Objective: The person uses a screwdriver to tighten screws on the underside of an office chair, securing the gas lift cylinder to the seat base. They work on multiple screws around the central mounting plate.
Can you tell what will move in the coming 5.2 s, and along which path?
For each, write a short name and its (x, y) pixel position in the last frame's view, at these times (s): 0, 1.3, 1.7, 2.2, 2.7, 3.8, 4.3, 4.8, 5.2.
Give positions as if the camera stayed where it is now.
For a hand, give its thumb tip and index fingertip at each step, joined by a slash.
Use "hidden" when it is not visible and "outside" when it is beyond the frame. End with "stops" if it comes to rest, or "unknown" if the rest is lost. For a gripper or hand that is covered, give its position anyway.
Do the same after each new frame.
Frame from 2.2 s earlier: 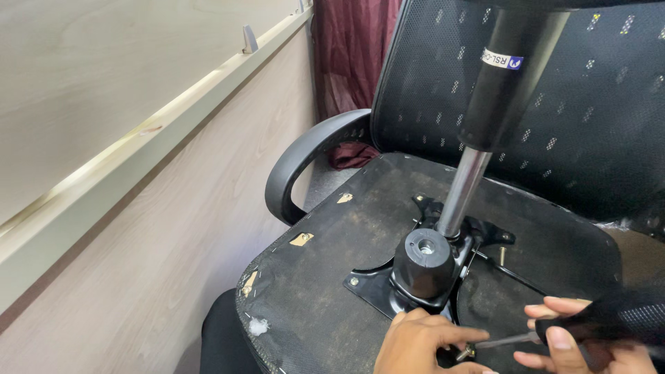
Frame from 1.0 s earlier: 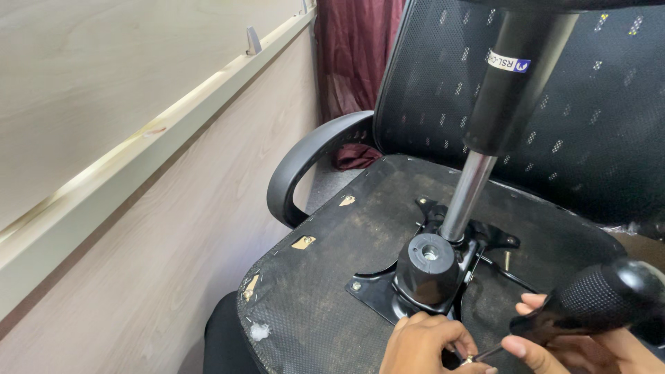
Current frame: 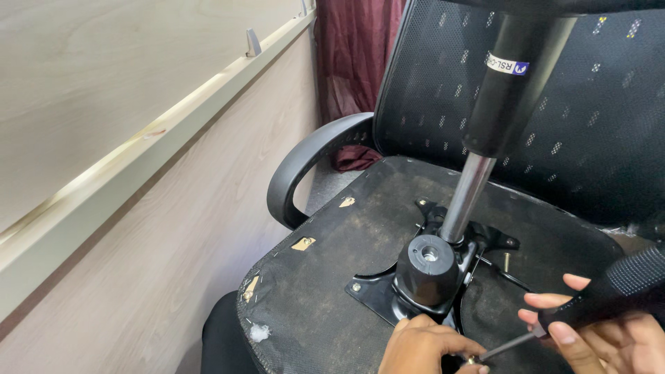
black-handled screwdriver: (588, 308) (570, 314) (571, 317) (554, 313) (568, 305) (558, 289) (561, 272) (531, 266) (545, 269)
left hand: (485, 372)/(479, 359) outside/(473, 361) (482, 364)/(476, 360) (472, 353)/(466, 360) (475, 355)/(465, 362) (479, 363)/(470, 355) (485, 368)/(472, 354) (487, 364)/(477, 350) (488, 365)/(481, 350)
right hand: (562, 316)/(574, 286) (528, 332)/(545, 296) (521, 326)/(533, 295) (523, 337)/(526, 298) (524, 331)/(547, 297) (516, 311)/(522, 302) (527, 299)/(531, 280) (509, 307)/(511, 275) (506, 308)/(521, 283)

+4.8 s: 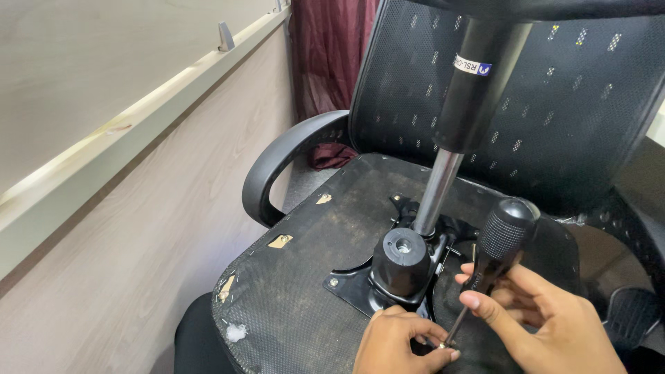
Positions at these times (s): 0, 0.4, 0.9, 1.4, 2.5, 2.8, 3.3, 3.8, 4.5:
black-handled screwdriver: (492, 262) (505, 264) (508, 270) (515, 278) (536, 297) (549, 312) (536, 284) (535, 270) (529, 269)
left hand: (452, 356)/(443, 344) (453, 357)/(447, 344) (457, 360)/(437, 344) (450, 357)/(433, 346) (445, 356)/(441, 341) (444, 356)/(439, 341) (444, 357)/(427, 348) (443, 362)/(442, 341) (450, 358)/(432, 347)
right hand: (472, 301)/(475, 271) (470, 302)/(483, 278) (480, 305)/(486, 277) (477, 314)/(488, 287) (482, 322)/(486, 302) (491, 331)/(492, 313) (499, 312)/(501, 286) (502, 311)/(512, 280) (498, 309)/(505, 274)

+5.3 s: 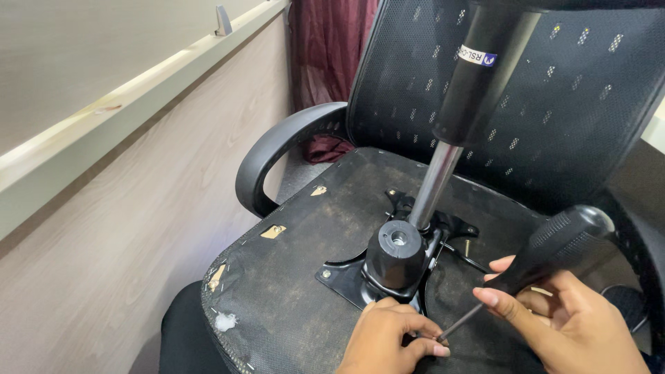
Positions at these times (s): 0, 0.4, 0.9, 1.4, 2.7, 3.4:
black-handled screwdriver: (533, 264) (513, 260) (523, 262) (536, 277) (538, 276) (535, 259)
right hand: (499, 300)/(510, 274) (481, 300)/(490, 258) (481, 298)/(498, 275) (481, 302)/(495, 282) (492, 299)/(507, 270) (500, 280)/(507, 259)

